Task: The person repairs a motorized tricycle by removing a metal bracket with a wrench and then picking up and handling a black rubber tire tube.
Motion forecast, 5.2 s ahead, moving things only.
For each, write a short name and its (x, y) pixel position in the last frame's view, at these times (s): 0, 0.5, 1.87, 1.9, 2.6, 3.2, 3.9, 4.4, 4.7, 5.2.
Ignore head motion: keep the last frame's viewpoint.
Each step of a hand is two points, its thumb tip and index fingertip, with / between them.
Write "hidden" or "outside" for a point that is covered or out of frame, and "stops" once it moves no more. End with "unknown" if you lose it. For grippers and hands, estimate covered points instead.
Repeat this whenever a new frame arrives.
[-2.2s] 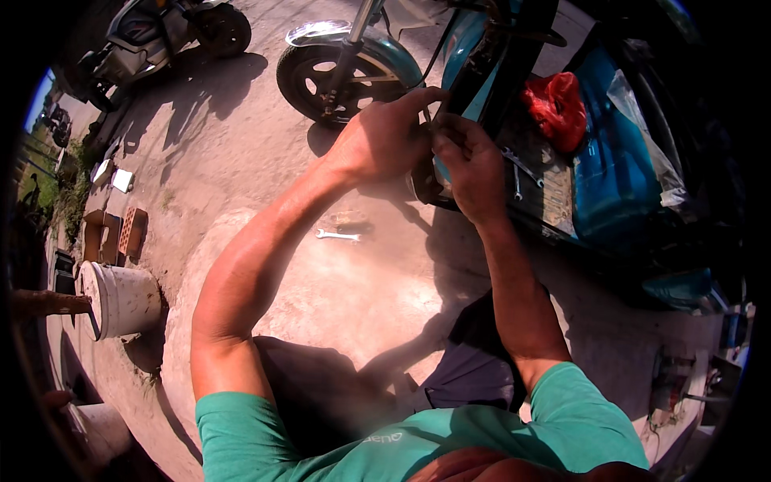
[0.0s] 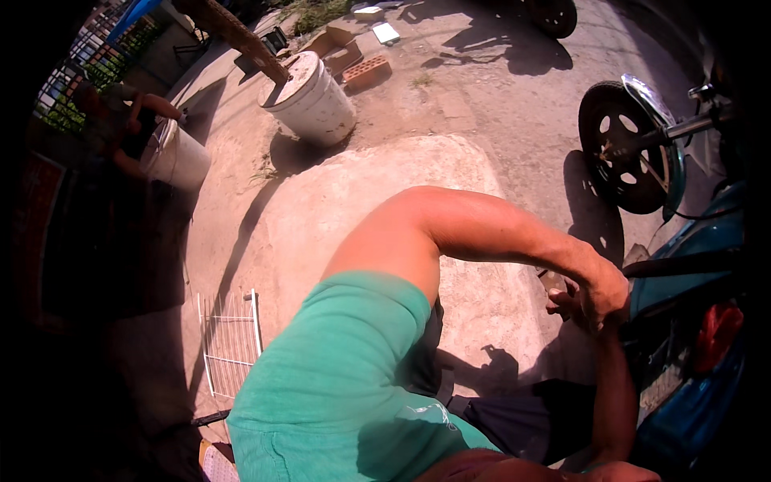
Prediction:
small flat metal bracket: (552, 282) (553, 277) (571, 297) (568, 291) (553, 283) (552, 284) (549, 288) (555, 291) stops
left hand: (586, 319)/(599, 305) (617, 311)/(648, 292) (682, 275)/(705, 255) (681, 277)/(703, 257) (689, 280)/(703, 259) (683, 268)/(705, 248) (687, 271)/(708, 256) (683, 272)/(704, 256) (686, 276)/(706, 255) (692, 274)/(708, 254)

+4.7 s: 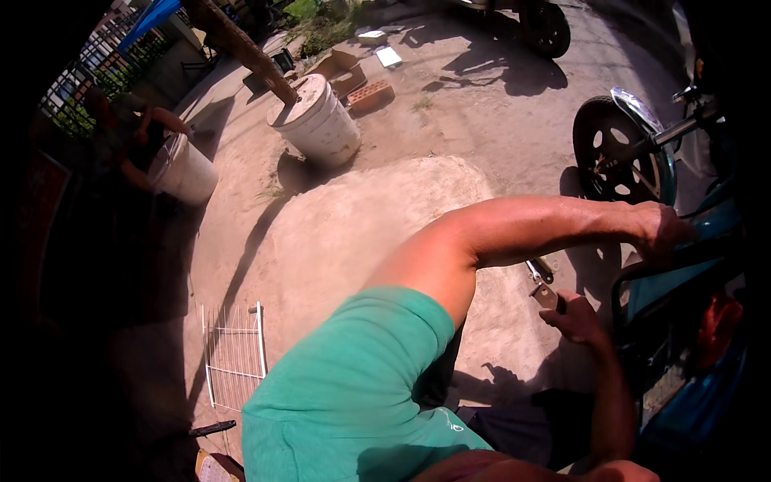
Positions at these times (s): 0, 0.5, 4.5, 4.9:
small flat metal bracket: (546, 295) (543, 295) (479, 296) (479, 296)
right hand: (544, 316)/(555, 309) (544, 315)/(555, 310) (496, 367)/(483, 333) (489, 355)/(481, 334)

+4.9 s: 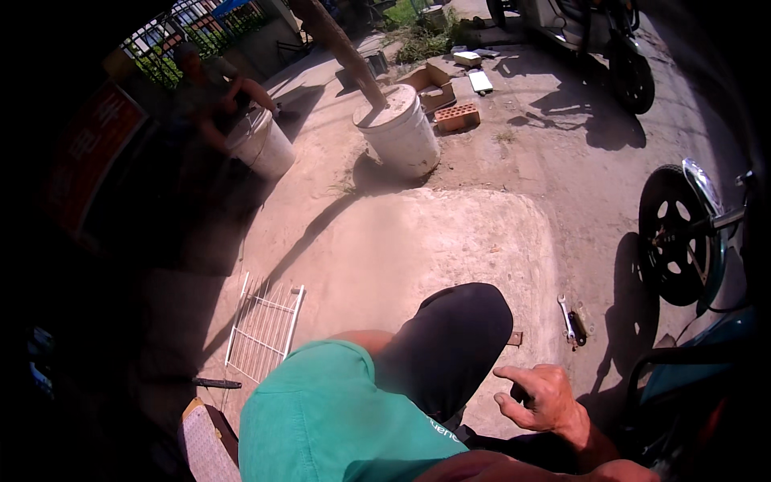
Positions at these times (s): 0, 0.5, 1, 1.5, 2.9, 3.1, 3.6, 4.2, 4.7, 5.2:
right hand: (503, 398)/(502, 376) (513, 395)/(515, 368) (515, 368)/(524, 358) (452, 477)/(453, 465) (192, 450)/(202, 448) (191, 414)/(194, 410) (190, 442)/(195, 444) (173, 442)/(167, 438) outside outside

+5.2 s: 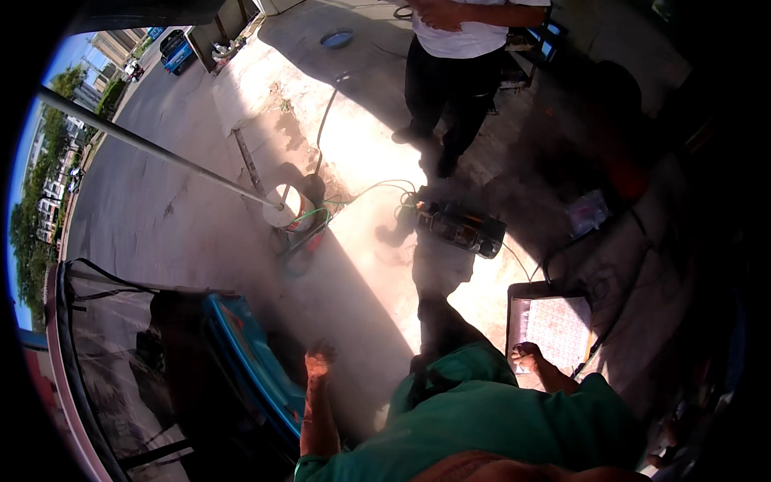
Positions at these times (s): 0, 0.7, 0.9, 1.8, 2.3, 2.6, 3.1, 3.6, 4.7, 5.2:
left hand: (316, 348)/(319, 342) (327, 325)/(331, 327) (312, 298)/(315, 301) (280, 156)/(281, 159) (279, 108)/(281, 115) (292, 91)/(292, 98) (301, 40)/(300, 44) (336, 15)/(336, 20) (398, 3)/(398, 6) (398, 4)/(397, 5)
right hand: (507, 348)/(505, 351) (438, 208)/(439, 213) (440, 210)/(442, 211) (387, 146)/(386, 146) (383, 88)/(382, 91) (400, 127)/(398, 128) (372, 71)/(371, 73) (394, 40)/(392, 43) (428, 17)/(426, 19) (453, 54)/(453, 57)

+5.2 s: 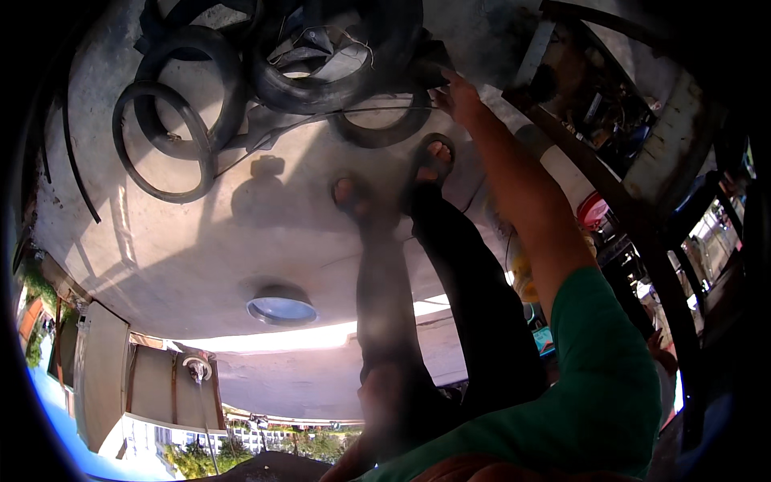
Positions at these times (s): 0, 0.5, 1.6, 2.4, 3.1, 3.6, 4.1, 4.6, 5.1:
black rubber inner tube piece: (416, 87) (419, 115) (436, 206) (307, 475) (483, 463) (500, 459) (503, 457) (539, 441) (553, 437)
left hand: (402, 375)/(400, 371) (401, 371)/(402, 373) (365, 186)/(365, 184) outside outside/(447, 469) outside/(502, 472) (512, 470)/(519, 461) (548, 447)/(567, 438) (558, 442)/(558, 442)
right hand: (447, 72)/(448, 73) (436, 143)/(445, 135) (476, 235)/(486, 220) outside outside outside/(505, 468) (490, 479)/(496, 475) (527, 461)/(527, 462) (547, 455)/(550, 455)

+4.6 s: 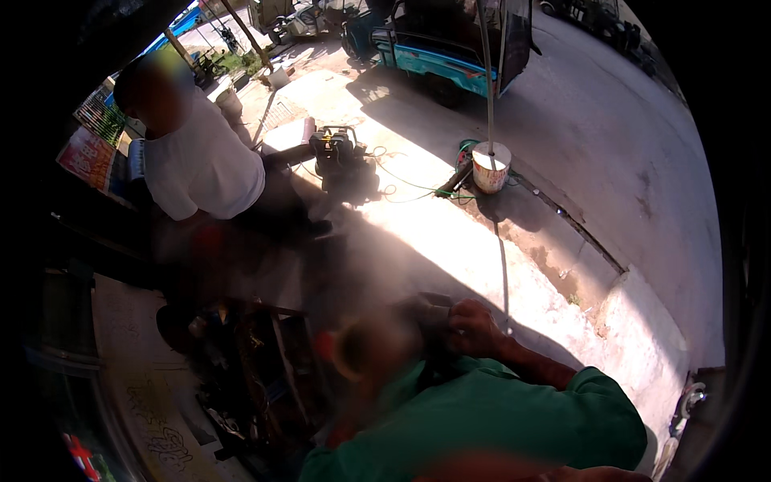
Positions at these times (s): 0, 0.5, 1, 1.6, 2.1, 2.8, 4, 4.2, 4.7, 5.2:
black rubber inner tube piece: (430, 321) (428, 259) (447, 190) (415, 124) (390, 106) (395, 59) (335, 55) (329, 53) (305, 51) (289, 47)
left hand: (410, 333)/(386, 310) (416, 272)/(420, 261) (436, 196)/(440, 193) (413, 130)/(418, 123) (378, 105)/(381, 101) (383, 57)/(385, 55) (332, 56)/(335, 61) (326, 53)/(328, 56) (306, 49)/(305, 52) (281, 59)/(283, 61)
right hand: (450, 337)/(453, 329) (438, 272)/(436, 262) (451, 203)/(445, 189) (419, 129)/(420, 118) (402, 118)/(399, 114) (402, 74)/(397, 69) (342, 50)/(341, 54) (338, 50)/(336, 54) (311, 48)/(310, 52) (290, 43)/(293, 46)

